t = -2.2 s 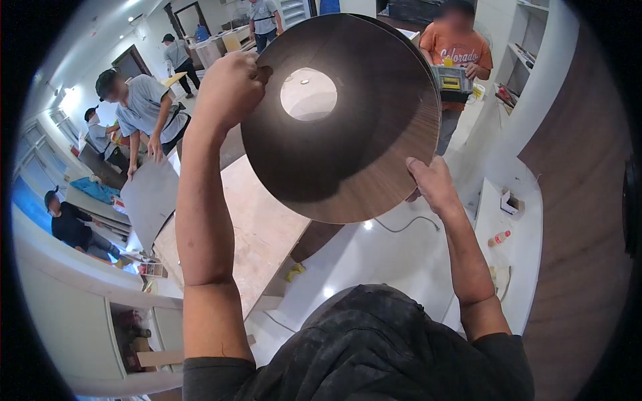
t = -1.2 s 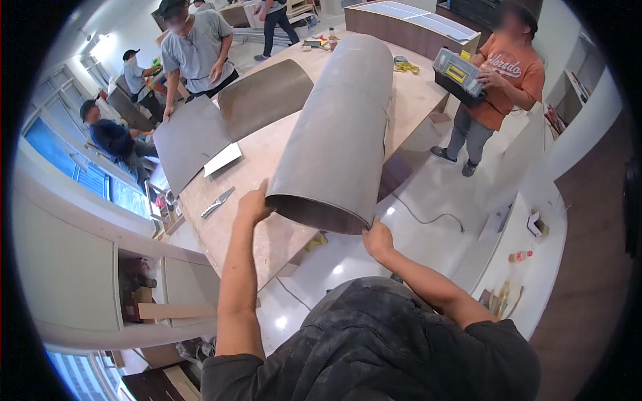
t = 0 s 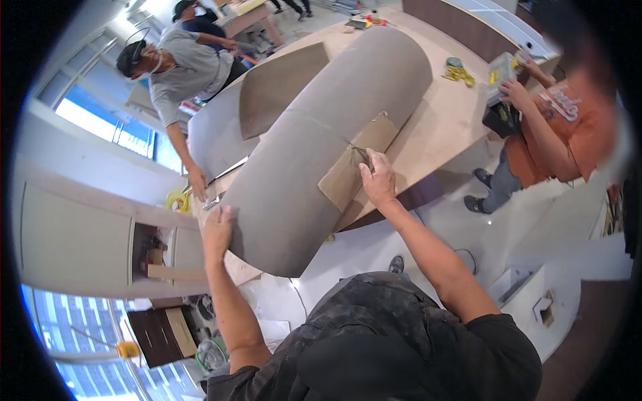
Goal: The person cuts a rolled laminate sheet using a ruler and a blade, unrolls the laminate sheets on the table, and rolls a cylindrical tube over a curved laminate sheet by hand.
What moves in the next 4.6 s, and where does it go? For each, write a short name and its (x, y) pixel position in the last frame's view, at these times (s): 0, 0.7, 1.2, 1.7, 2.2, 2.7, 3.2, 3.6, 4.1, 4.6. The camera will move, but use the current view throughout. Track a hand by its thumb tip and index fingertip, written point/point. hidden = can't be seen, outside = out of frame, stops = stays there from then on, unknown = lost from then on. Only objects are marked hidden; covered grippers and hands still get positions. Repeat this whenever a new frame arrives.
rolled grey laminate sheet tied with string and cardboard: (316, 140) (311, 137) (320, 136) (317, 130) (320, 124) (322, 117) (326, 120) (326, 124) (326, 130) (345, 106)
left hand: (230, 208)/(215, 206) (221, 193)/(214, 195) (219, 181)/(214, 182) (244, 138)/(239, 141) (301, 125)/(299, 126) (302, 112)/(289, 101) (295, 113)/(291, 99) (307, 124)/(302, 119) (307, 111)/(305, 106) (323, 118)/(320, 115)
right hand: (364, 165)/(369, 151) (330, 133)/(334, 131) (320, 136)/(327, 145) (329, 110)/(332, 110) (318, 96)/(315, 90) (317, 101)/(306, 90) (322, 102)/(309, 89) (321, 104)/(309, 91) (324, 114)/(309, 94) (328, 112)/(315, 93)

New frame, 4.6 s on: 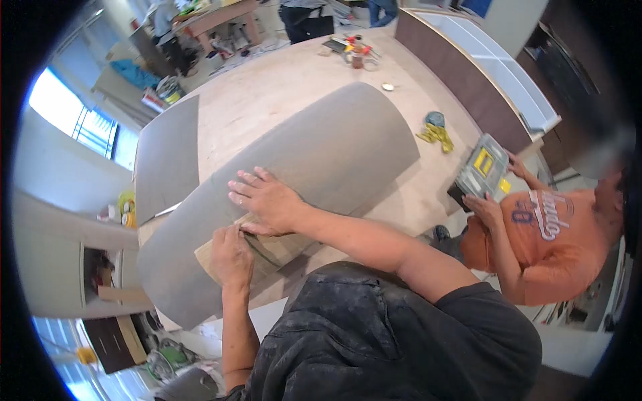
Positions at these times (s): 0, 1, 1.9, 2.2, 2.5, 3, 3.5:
rolled grey laminate sheet tied with string and cardboard: (279, 190) (295, 211) (352, 178) (362, 171) stops
left hand: (239, 234)/(238, 228) (238, 222)/(228, 213) (219, 193)/(207, 198) (215, 196)/(202, 199) (219, 196)/(204, 198) (221, 194)/(205, 198) (216, 191)/(201, 196)
right hand: (246, 225)/(235, 194) outside (431, 233)/(430, 228) (426, 243)/(425, 244) (434, 246)/(434, 250) (449, 156)/(454, 154) (456, 162)/(460, 155)

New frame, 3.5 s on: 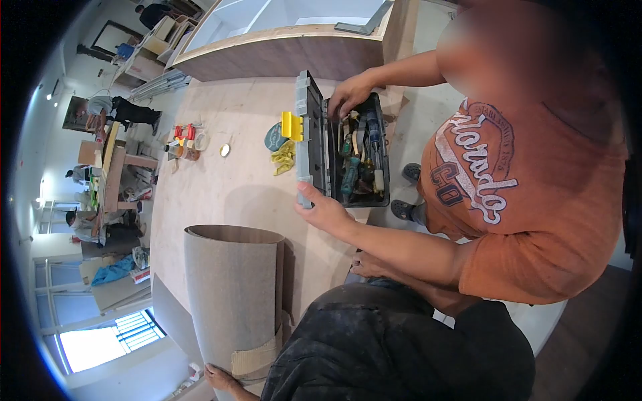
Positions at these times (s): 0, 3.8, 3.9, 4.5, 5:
left hand: (207, 364)/(206, 367) (204, 344)/(205, 346) (203, 350)/(205, 352) (206, 360)/(206, 360) (209, 365)/(206, 366)

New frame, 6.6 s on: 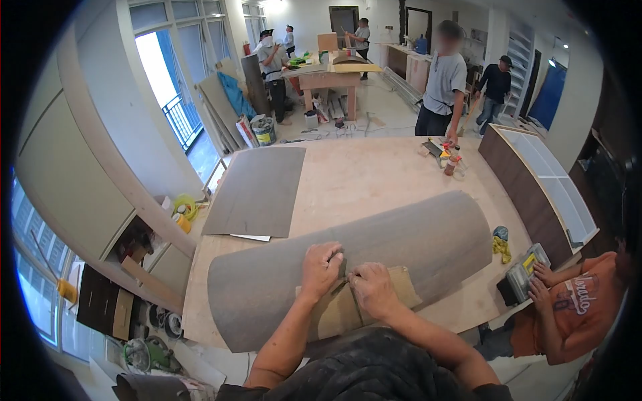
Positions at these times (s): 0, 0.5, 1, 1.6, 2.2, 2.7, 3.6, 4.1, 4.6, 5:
left hand: (339, 256)/(338, 249) (342, 261)/(341, 252) (342, 259)/(341, 251) (325, 250)/(331, 244) (332, 253)/(332, 247) (338, 257)/(337, 250) (344, 270)/(343, 265) (342, 263)/(342, 257) stops
right hand: (354, 286)/(353, 278) (357, 285)/(357, 283) (361, 287)/(361, 283) (361, 286)/(361, 283) (360, 289)/(362, 287) (353, 290)/(355, 286) outside (364, 379)/(349, 369) (366, 293)/(366, 290) (360, 299)/(363, 298)

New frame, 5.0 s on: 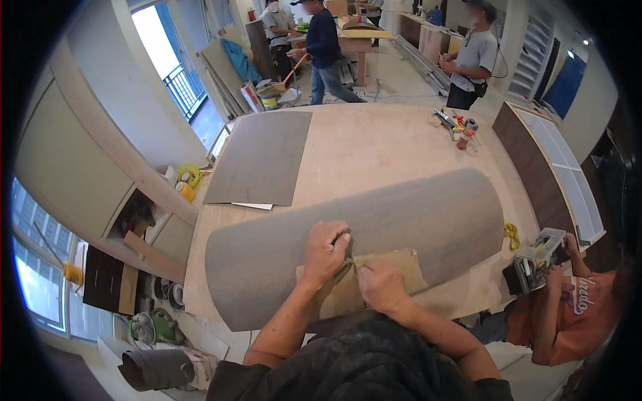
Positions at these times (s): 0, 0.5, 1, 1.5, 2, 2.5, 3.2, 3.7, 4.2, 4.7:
left hand: (346, 236)/(344, 229) (342, 238)/(339, 231) (343, 239)/(339, 232) (345, 239)/(346, 232) (348, 236)/(349, 228) (349, 232)/(348, 224) (347, 236)/(346, 226) (342, 268)/(342, 256) (319, 367)/(316, 365) (306, 363)/(306, 358)
right hand: (363, 280)/(366, 279) (362, 270)/(364, 268) (358, 270)/(361, 267) (359, 280)/(364, 281) (364, 267)/(366, 273) (373, 263)/(370, 266) (366, 265)/(363, 269) (367, 274)/(366, 275) (372, 290)/(371, 291) (369, 292)/(368, 293)

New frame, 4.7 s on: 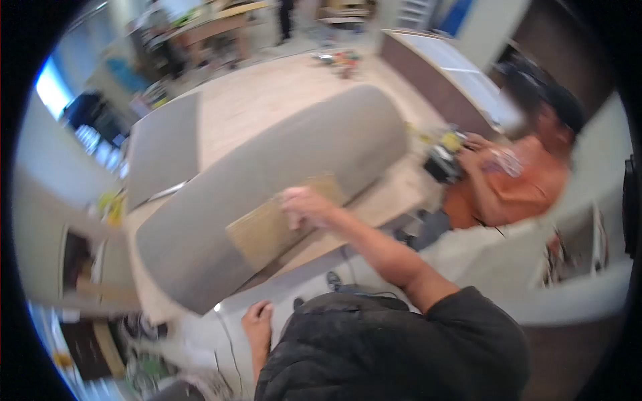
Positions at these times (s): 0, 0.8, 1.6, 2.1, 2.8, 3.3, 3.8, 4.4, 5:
metal try square: (498, 125) (498, 125) (498, 127) (468, 86) (305, 75) (291, 56) (282, 46) (272, 55) (260, 47)
left hand: (270, 308)/(267, 304) (388, 220)/(385, 218) (409, 180)/(401, 179) (398, 186)/(391, 183) (307, 232)/(308, 224) (301, 236)/(301, 230) (286, 230)/(287, 222) (245, 193)/(231, 176) (246, 192)/(232, 176)
right hand: (287, 204)/(288, 208) (477, 114)/(475, 116) (483, 124)/(484, 118) (475, 85)/(476, 79) (338, 86)/(339, 81) (314, 72)/(320, 69) (306, 59)/(315, 50) (299, 63)/(304, 59) (293, 56)/(293, 54)

